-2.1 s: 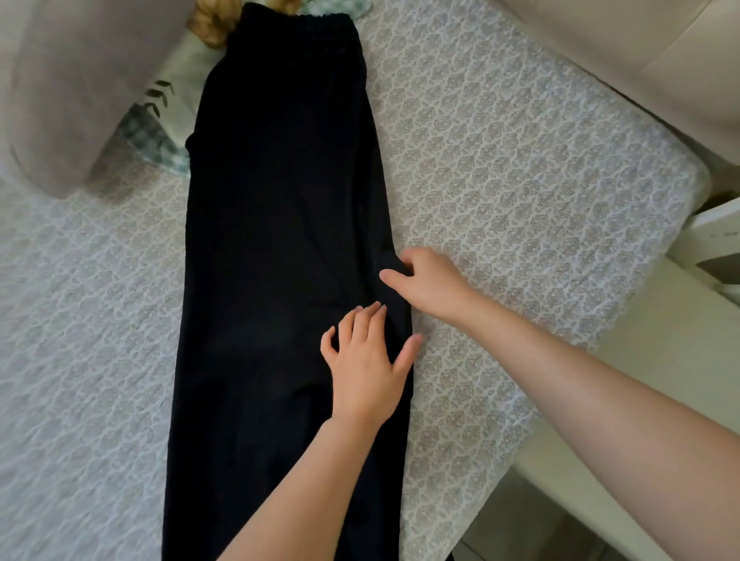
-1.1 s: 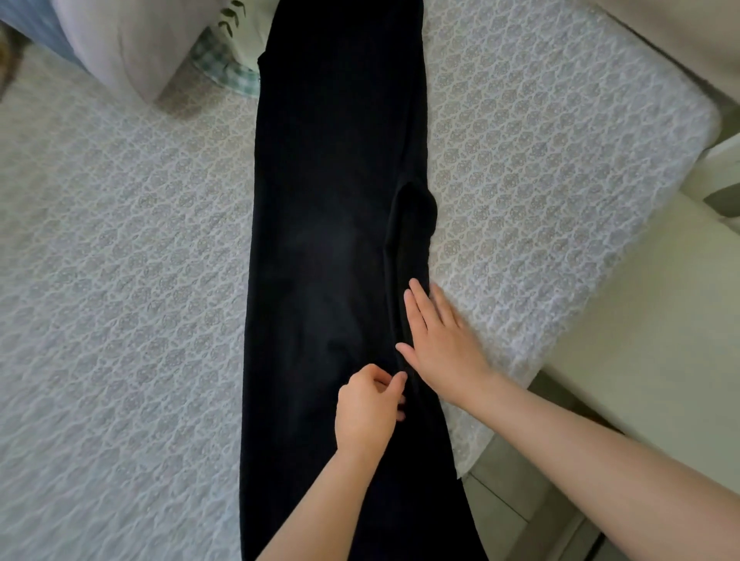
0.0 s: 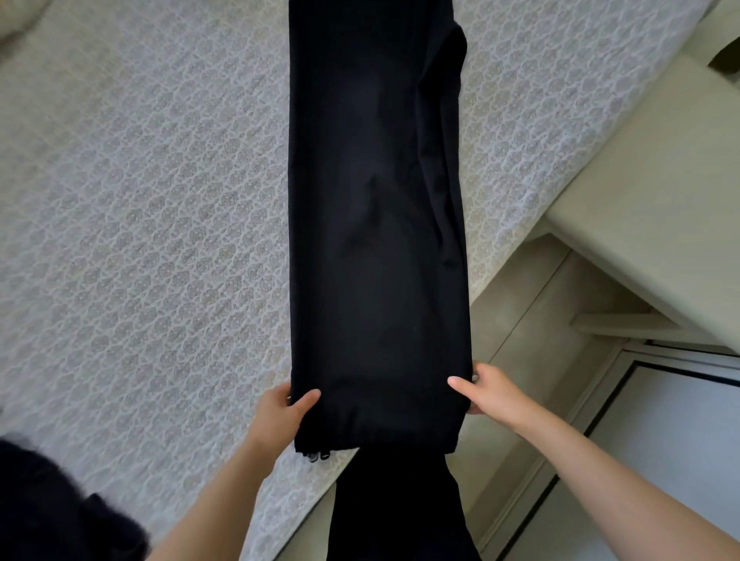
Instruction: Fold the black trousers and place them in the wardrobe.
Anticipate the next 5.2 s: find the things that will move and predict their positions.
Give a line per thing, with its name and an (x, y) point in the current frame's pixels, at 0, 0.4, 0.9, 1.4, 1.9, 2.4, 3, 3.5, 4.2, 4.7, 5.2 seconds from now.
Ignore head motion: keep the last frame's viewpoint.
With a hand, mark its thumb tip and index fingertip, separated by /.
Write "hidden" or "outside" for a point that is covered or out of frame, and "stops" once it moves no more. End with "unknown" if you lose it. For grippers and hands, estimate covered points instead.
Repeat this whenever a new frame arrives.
black trousers with elastic waistband: (377, 174) (379, 148) (377, 102) (375, 104) (377, 133) (379, 133) (380, 151) (380, 196) (366, 107) stops
left hand: (315, 390)/(320, 385) (307, 379)/(281, 349) (289, 201)/(293, 211) (302, 264)/(299, 288) (310, 274)/(302, 292) (306, 262)/(295, 272) (311, 306)/(305, 315) (300, 376)/(266, 337) (267, 166)/(263, 157) (318, 234)/(318, 238) (300, 221)/(290, 227)
right hand: (448, 380)/(447, 372) (467, 371)/(458, 336) (462, 205)/(453, 207) (458, 234)/(452, 257) (451, 235)/(462, 243) (453, 231)/(472, 223) (460, 296)/(469, 316) (496, 354)/(497, 322) (495, 163)/(485, 158) (438, 214)/(434, 210) (454, 210)/(446, 217)

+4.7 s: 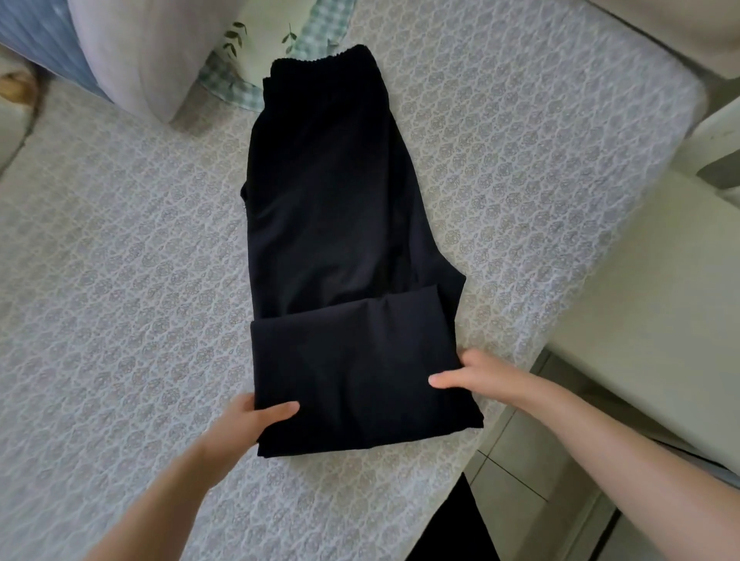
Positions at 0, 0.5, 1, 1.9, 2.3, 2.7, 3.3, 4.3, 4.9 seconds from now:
black trousers with elastic waistband: (349, 266) (348, 256) (348, 252) (347, 254) (346, 255) (344, 251) (336, 251) (340, 261) (337, 255)
left hand: (300, 408)/(301, 398) (281, 378)/(271, 381) (420, 326)/(421, 266) (390, 359)/(401, 357) (389, 360)/(399, 357) (415, 345)/(418, 338) (420, 292)/(403, 279) (247, 367)/(307, 338) (262, 358)/(314, 333)
right hand: (428, 380)/(423, 369) (445, 369)/(436, 366) (447, 320)/(435, 323) (464, 282)/(462, 293) (459, 287)/(452, 278) (431, 278)/(449, 280) (416, 233)/(401, 284) (454, 313)/(409, 322) (441, 327)/(395, 327)

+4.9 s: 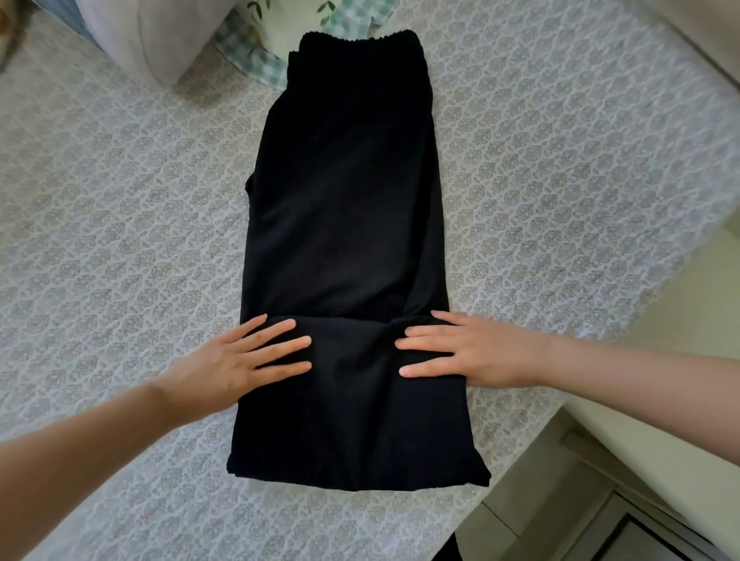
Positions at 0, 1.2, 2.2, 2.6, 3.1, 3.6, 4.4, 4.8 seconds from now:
black trousers with elastic waistband: (347, 272) (348, 278) (350, 270) (348, 268) (362, 330) (335, 247) (335, 251) (351, 300)
left hand: (245, 376)/(309, 358) (241, 339)/(229, 307) (256, 320)/(290, 264) (260, 296)/(293, 259) (265, 337)/(297, 322) (253, 271)/(256, 272) (271, 251)/(261, 266) (280, 309)/(266, 302)
right hand: (452, 371)/(402, 367) (461, 326)/(474, 273) (454, 257)/(398, 250) (433, 276)/(386, 247) (452, 310)/(420, 299) (422, 220)/(426, 229) (417, 215)/(441, 219) (437, 266)/(448, 273)

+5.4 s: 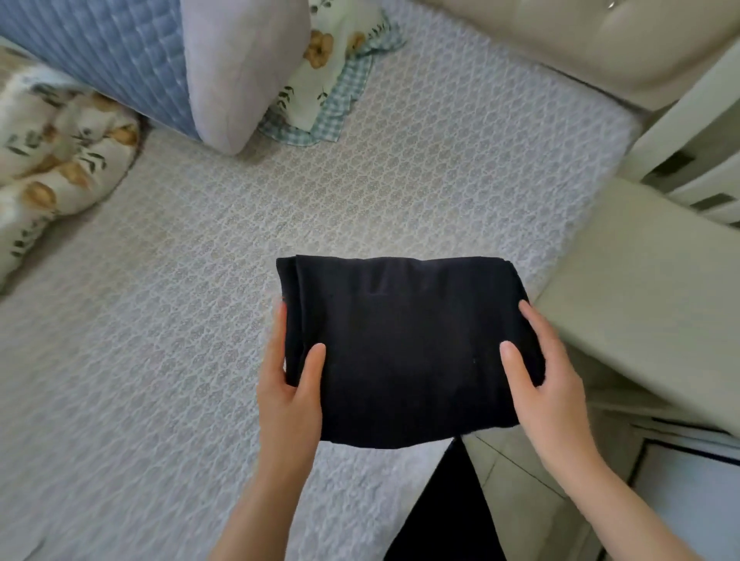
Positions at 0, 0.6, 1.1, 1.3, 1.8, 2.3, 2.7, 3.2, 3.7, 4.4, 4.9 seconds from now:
black trousers with elastic waistband: (407, 349) outside hidden hidden hidden hidden hidden hidden hidden hidden hidden
left hand: (320, 342)/(286, 299) outside unknown
right hand: (507, 344)/(525, 301) outside unknown

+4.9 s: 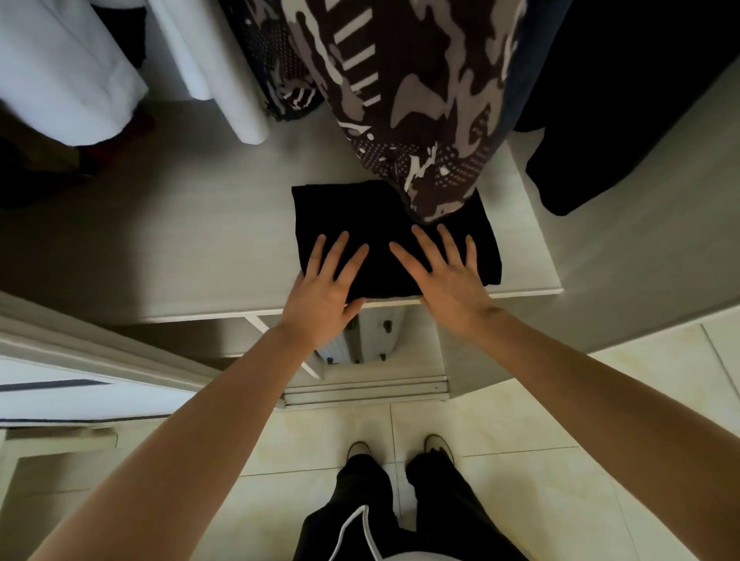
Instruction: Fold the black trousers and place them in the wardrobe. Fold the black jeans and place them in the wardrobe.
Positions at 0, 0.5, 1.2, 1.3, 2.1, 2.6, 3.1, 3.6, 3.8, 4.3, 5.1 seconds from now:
black trousers with elastic waistband: (393, 243) (471, 230) (481, 226) (481, 228) hidden hidden hidden hidden hidden hidden hidden
left hand: (362, 299)/(358, 248) (449, 283)/(443, 231) (441, 289)/(442, 244) (429, 309)/(428, 262) outside outside outside outside outside outside outside
right hand: (430, 294)/(398, 241) (507, 291)/(480, 236) (481, 293)/(466, 243) (458, 306)/(440, 260) outside outside outside outside outside outside outside

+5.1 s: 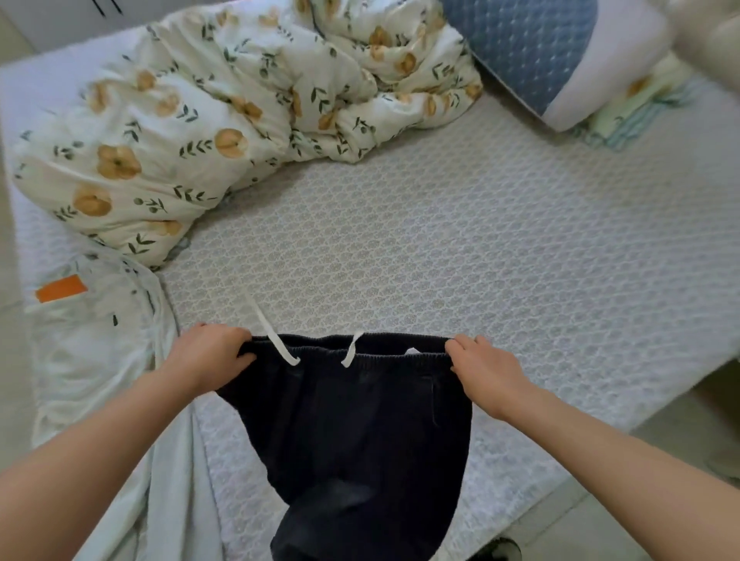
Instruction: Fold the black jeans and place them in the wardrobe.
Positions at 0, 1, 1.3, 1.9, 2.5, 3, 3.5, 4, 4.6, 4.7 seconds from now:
black jeans with white drawstring: (364, 451) outside hidden hidden hidden hidden hidden hidden hidden hidden
left hand: (251, 347)/(240, 353) outside unknown
right hand: (461, 363)/(450, 356) outside unknown

